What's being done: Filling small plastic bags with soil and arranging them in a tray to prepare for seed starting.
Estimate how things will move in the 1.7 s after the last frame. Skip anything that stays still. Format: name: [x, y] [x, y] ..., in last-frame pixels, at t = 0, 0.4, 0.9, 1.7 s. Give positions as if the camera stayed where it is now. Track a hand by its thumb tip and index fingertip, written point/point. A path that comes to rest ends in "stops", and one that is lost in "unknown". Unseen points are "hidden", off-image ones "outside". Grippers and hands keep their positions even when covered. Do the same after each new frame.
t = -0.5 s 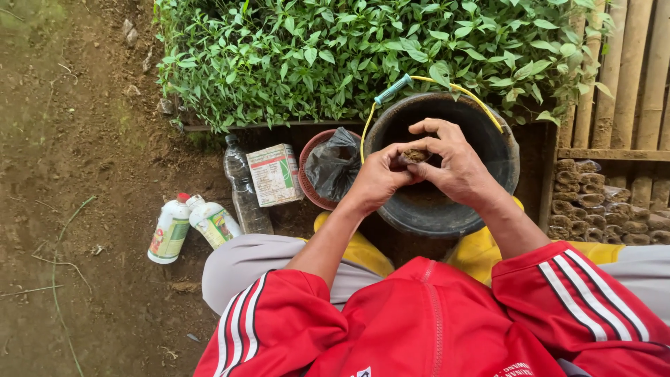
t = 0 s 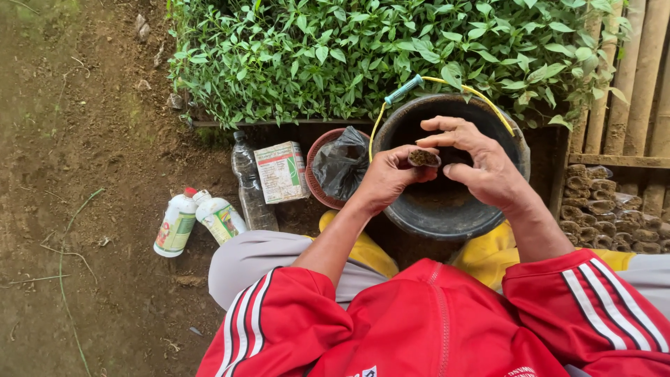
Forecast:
right hand: [444, 171]/[422, 144] [454, 162]/[413, 144] [472, 136]/[449, 128] [417, 201]/[425, 196]

